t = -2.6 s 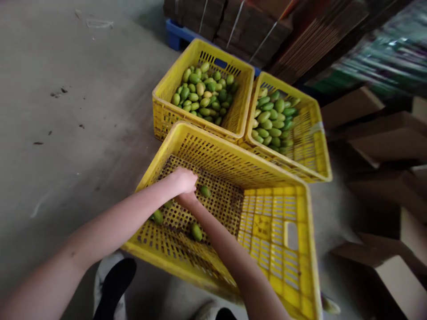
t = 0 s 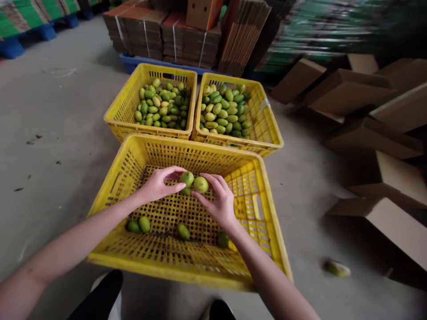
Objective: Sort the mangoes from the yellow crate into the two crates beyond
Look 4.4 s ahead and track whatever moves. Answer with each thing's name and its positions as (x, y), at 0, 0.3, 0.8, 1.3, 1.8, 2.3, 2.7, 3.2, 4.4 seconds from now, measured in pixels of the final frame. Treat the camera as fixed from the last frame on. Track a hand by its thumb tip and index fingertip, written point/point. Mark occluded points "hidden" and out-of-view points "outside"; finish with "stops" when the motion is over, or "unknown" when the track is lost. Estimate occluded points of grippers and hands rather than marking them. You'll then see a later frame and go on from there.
pale yellow-green mango: (201, 185) (199, 185) (204, 183) (199, 181) (197, 185) (202, 180) (200, 180) (192, 188) (200, 196)
light green mango: (187, 179) (185, 179) (185, 177) (184, 177) (182, 182) (183, 176) (186, 179) (176, 187) (172, 188)
left hand: (185, 185)/(187, 174) (184, 179)/(187, 176) (185, 176)/(187, 177) (183, 187)/(184, 171) (186, 186)/(186, 171) (185, 185)/(181, 169) (185, 188)/(187, 172) (185, 178)/(185, 181) (181, 178)/(181, 184)
right hand: (193, 190)/(197, 176) (195, 188)/(194, 182) (202, 186)/(205, 180) (195, 191)/(203, 173) (193, 191)/(200, 176) (197, 186)/(208, 178) (195, 189)/(203, 175) (192, 185)/(190, 184) (199, 181)/(198, 189)

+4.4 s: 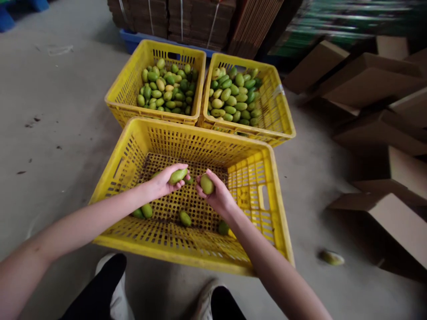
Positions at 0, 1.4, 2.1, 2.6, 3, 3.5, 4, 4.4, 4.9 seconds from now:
pale yellow-green mango: (207, 184) (212, 179) (208, 172) (204, 169) (201, 170) (200, 172) (203, 174) (204, 172) (201, 176)
light green mango: (177, 176) (186, 170) (192, 170) (190, 166) (188, 168) (186, 171) stops
left hand: (186, 166)/(187, 172) (188, 168)/(186, 164) (196, 179)/(196, 163) (187, 165)/(191, 161) (188, 168)/(191, 165) (189, 168)/(194, 169) (192, 169)/(193, 169) (189, 166)/(191, 169) (187, 163)/(190, 171)
right hand: (206, 169)/(204, 177) (212, 169)/(205, 174) (201, 179)/(207, 164) (210, 171)/(207, 164) (210, 169)/(205, 166) (203, 175)/(205, 171) (198, 176)/(197, 173) (205, 170)/(204, 172) (203, 170)/(197, 179)

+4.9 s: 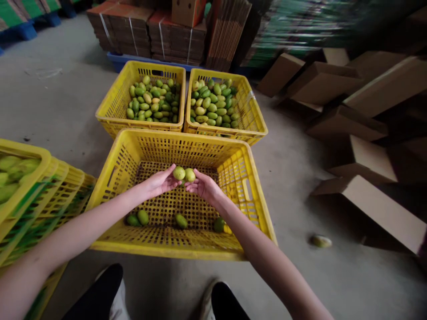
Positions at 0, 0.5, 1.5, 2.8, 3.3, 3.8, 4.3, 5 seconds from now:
pale yellow-green mango: (190, 175) (192, 174) (192, 165) (226, 155) (213, 161) (210, 165) stops
light green mango: (179, 173) (181, 174) (179, 168) (184, 153) (181, 156) (183, 161) stops
left hand: (176, 165)/(180, 172) (180, 169)/(180, 169) (177, 166)/(174, 160) (183, 141)/(194, 132) (179, 143)/(189, 135) (182, 147)/(186, 143) stops
right hand: (192, 170)/(187, 178) (192, 170)/(189, 178) (193, 171)/(196, 165) (240, 145)/(233, 141) (230, 146)/(214, 143) (226, 147)/(213, 149) (219, 150)/(218, 154) (218, 150)/(217, 153)

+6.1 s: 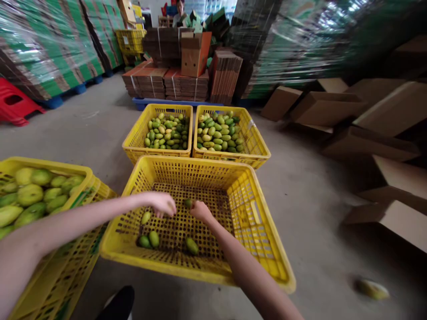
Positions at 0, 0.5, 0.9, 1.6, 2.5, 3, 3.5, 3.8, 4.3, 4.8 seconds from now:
round green mango: (189, 204) (189, 204) (189, 204) (189, 204) (198, 209) (197, 207) (197, 208) (198, 207) (204, 188) (203, 188)
dark green pointed mango: (144, 242) (144, 242) (144, 242) (144, 242) (144, 242) hidden hidden hidden (185, 182) (192, 186)
oval green mango: (154, 239) (154, 239) (154, 239) (154, 239) (154, 239) hidden hidden hidden (161, 204) (161, 204)
left hand: (174, 191)/(180, 198) (175, 201)/(167, 201) (179, 205)/(165, 208) (163, 194)/(158, 193) (172, 238)/(168, 230) (174, 237)/(167, 235) unknown
right hand: (189, 211)/(192, 210) (181, 233)/(189, 228) (214, 173)/(215, 176) (194, 213)/(192, 204) (198, 212)/(195, 203) (197, 211)/(193, 203) (197, 213)/(193, 204) (198, 211)/(194, 203) (200, 193)/(211, 185) (201, 192)/(204, 183)

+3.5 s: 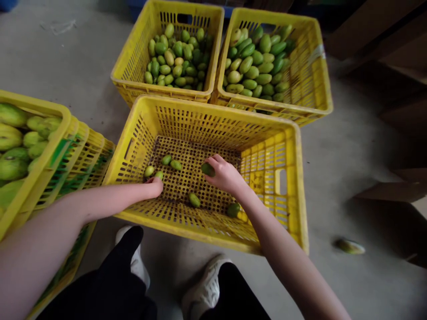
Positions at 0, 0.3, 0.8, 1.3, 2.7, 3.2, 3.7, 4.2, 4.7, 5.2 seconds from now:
round green mango: (208, 169) (210, 168) (226, 147) (226, 149) (226, 148) (227, 147) (216, 148) (220, 160) (216, 161) (215, 156)
dark green pointed mango: hidden hidden (200, 138) (209, 145) (212, 145) (211, 143) (201, 141) (208, 159) (206, 156) (205, 155)
right hand: (207, 174)/(204, 165) (209, 173)/(206, 163) (220, 155)/(235, 145) (223, 154)/(228, 142) (233, 149)/(227, 141) (229, 153)/(234, 142) (222, 150)/(216, 147) (220, 145)/(208, 165) (217, 149)/(211, 162) (213, 167)/(211, 160)

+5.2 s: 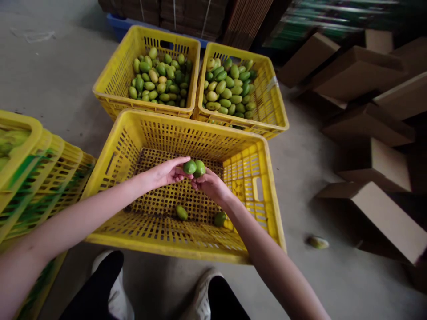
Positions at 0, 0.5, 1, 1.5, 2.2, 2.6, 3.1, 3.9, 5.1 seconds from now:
round green mango: (199, 168) (204, 168) (207, 160) (206, 162) (202, 161) (203, 160) (204, 161) (206, 171) (216, 144)
dark green pointed mango: (190, 167) (191, 168) (192, 159) (194, 156) (190, 156) (190, 155) (190, 156) (180, 158) (185, 143)
left hand: (192, 158)/(192, 167) (194, 159)/(194, 168) (194, 170)/(194, 154) (192, 160)/(193, 152) (186, 156)/(188, 153) (188, 158)/(187, 153) (183, 155)/(187, 152) (184, 148)/(188, 160) (186, 124)/(193, 108)
right hand: (197, 179)/(195, 172) (204, 160)/(200, 170) (201, 169)/(206, 154) (208, 166)/(208, 164) (204, 165)/(200, 161) (211, 161)/(206, 158) (211, 158)/(206, 161) (211, 166)/(201, 162) (226, 125)/(228, 117)

